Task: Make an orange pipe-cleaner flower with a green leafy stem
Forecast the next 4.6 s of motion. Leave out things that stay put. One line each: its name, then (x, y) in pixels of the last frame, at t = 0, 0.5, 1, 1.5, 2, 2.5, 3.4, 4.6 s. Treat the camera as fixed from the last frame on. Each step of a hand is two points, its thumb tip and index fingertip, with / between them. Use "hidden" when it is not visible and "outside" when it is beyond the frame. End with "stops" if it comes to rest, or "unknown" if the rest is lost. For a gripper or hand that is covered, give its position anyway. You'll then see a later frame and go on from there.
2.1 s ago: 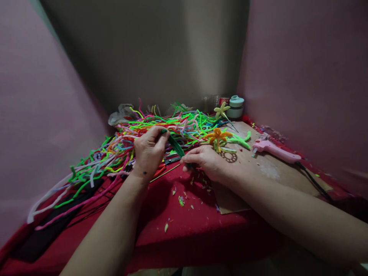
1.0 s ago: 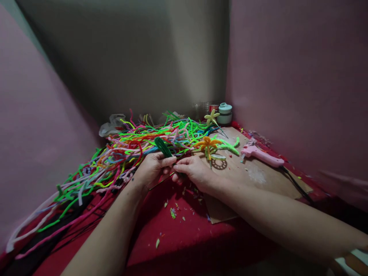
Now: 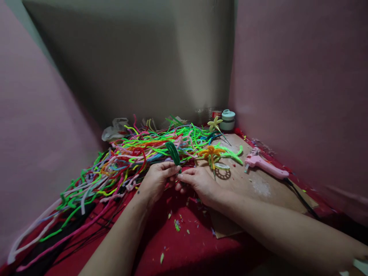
dark green pipe-cleaner leaf: (174, 153) (174, 153) (170, 148) (184, 148) (185, 149) (184, 136) (186, 144) (187, 144)
orange pipe-cleaner flower: (211, 153) (211, 153) (211, 153) (210, 151) (223, 141) (207, 135) (202, 146) (201, 144)
left hand: (182, 168)/(176, 176) (181, 168)/(181, 173) (179, 164)/(179, 163) (190, 171)/(188, 170) (192, 168)/(194, 164) (195, 157)/(192, 155) (196, 164)/(196, 165) (195, 166)/(193, 168)
right hand: (177, 177)/(175, 182) (177, 177)/(177, 182) (205, 159)/(201, 163) (213, 167)/(213, 168) (220, 153)/(220, 154) (200, 151)/(201, 148) (195, 161)/(196, 157) (194, 165)/(193, 166)

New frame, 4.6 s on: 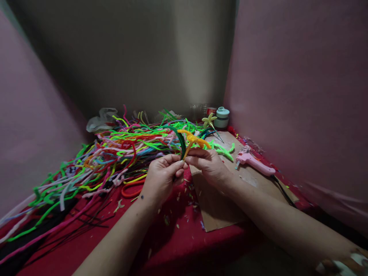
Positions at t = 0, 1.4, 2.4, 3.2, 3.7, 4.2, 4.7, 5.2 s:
dark green pipe-cleaner leaf: (181, 139) (184, 144) (199, 149) (220, 155) (203, 147) (188, 137) (187, 131) (192, 154)
orange pipe-cleaner flower: (194, 140) (192, 138) (194, 142) (200, 140) (196, 136) (202, 143) stops
left hand: (188, 162)/(186, 164) (186, 160)/(183, 171) (187, 171)/(186, 180) (188, 167)/(189, 173) (189, 163)/(185, 176) (189, 171)/(187, 181) (191, 167)/(190, 174) (191, 173)/(188, 187)
right hand: (187, 161)/(185, 162) (184, 159)/(180, 155) (189, 166)/(180, 160) (189, 160)/(189, 154) (187, 162)/(189, 156) (191, 170)/(184, 163) (188, 163)/(187, 160) (191, 172)/(186, 165)

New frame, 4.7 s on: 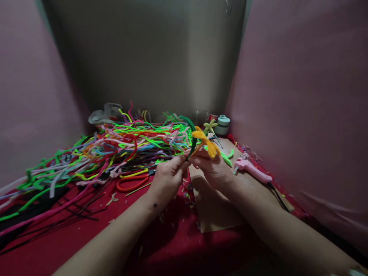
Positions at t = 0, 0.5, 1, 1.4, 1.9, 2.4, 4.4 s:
dark green pipe-cleaner leaf: (192, 128) (195, 150) (208, 148) (223, 143) (218, 146) (192, 135) (200, 146)
left hand: (192, 164)/(190, 171) (193, 168)/(188, 182) (195, 167)/(192, 161) (190, 162)/(187, 171) (193, 166)/(193, 176) (195, 164)/(193, 172) (193, 163)/(193, 172)
right hand: (190, 159)/(189, 156) (194, 166)/(189, 159) (191, 160)/(191, 155) (190, 161)/(188, 155) (194, 163)/(192, 164) (190, 162)/(189, 160) (192, 161)/(190, 166)

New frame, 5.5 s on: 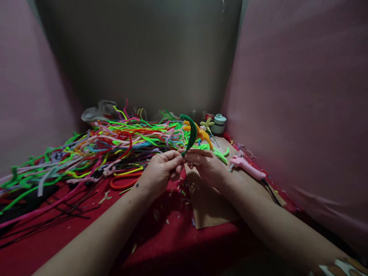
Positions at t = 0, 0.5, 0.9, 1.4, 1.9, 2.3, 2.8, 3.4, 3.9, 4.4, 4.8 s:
dark green pipe-cleaner leaf: (193, 130) (189, 126) (188, 125) (186, 129) (186, 136) (182, 141) (168, 135) (170, 141) (189, 136) (190, 135) (192, 136)
orange pipe-cleaner flower: (200, 133) (199, 132) (198, 131) (196, 133) (196, 136) (193, 137) (184, 148) (185, 148) (202, 134) stops
left hand: (186, 157)/(181, 166) (185, 158)/(185, 165) (185, 157)/(183, 165) (188, 158)/(186, 168) (187, 162)/(183, 173) (182, 150)/(181, 153) (180, 149)/(178, 154) (164, 136)/(164, 143) (191, 159)/(187, 153) (183, 159)/(184, 161) (185, 156)/(186, 162)
right hand: (186, 157)/(184, 157) (187, 159)/(183, 155) (187, 157)/(183, 153) (188, 155)/(185, 154) (184, 157)/(183, 157) (182, 158)/(181, 158) (179, 166)/(174, 166) (178, 167)/(176, 168) (188, 153)/(188, 153) (189, 153)/(185, 152) (188, 153)/(184, 152)

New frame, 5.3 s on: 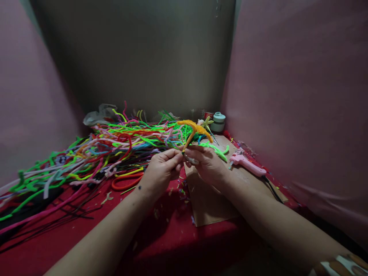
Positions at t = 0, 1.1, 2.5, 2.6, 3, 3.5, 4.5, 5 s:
dark green pipe-cleaner leaf: (195, 137) (207, 141) (185, 132) (185, 133) (188, 133) (199, 138) (202, 146) (204, 141)
orange pipe-cleaner flower: (196, 128) (194, 127) (202, 133) (201, 131) (200, 135) (195, 129) stops
left hand: (186, 154)/(184, 163) (186, 156)/(182, 166) (184, 161)/(184, 169) (185, 159)/(186, 167) (180, 162)/(181, 167) (186, 158)/(185, 166) (180, 160)/(179, 159) (186, 156)/(186, 162)
right hand: (186, 152)/(181, 149) (185, 153)/(185, 160) (187, 158)/(183, 153) (186, 156)/(184, 157) (182, 152)/(182, 157) (184, 154)/(177, 150) (185, 150)/(183, 154) (184, 152)/(183, 161)

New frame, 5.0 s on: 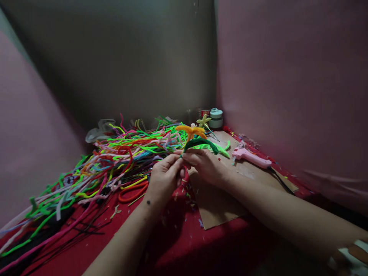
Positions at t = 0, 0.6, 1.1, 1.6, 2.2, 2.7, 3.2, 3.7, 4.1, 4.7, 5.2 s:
dark green pipe-cleaner leaf: (201, 142) (181, 131) (177, 132) (169, 122) (172, 134) (175, 135) (184, 135) (189, 138) (191, 142) (177, 131) (171, 125)
orange pipe-cleaner flower: (192, 131) (194, 128) (193, 130) (181, 123) (178, 126) (182, 127) (180, 125) (180, 125) (183, 129) (184, 125) (183, 124)
left hand: (186, 159)/(186, 166) (183, 162)/(184, 168) (181, 163)/(185, 171) (169, 153)/(174, 151) (174, 154)/(177, 161) (173, 157)/(176, 156) (172, 153)/(169, 161) (172, 152)/(173, 158) (172, 159)/(177, 158) (173, 152)/(174, 159) (171, 154)/(177, 150)
right hand: (183, 156)/(183, 165) (182, 159)/(184, 167) (184, 160)/(183, 164) (169, 142)/(172, 143) (173, 152)/(168, 151) (173, 150)/(171, 149) (174, 152)/(168, 149) (173, 151)/(170, 152) (173, 152)/(169, 155) (172, 150)/(174, 159) (174, 153)/(168, 150)

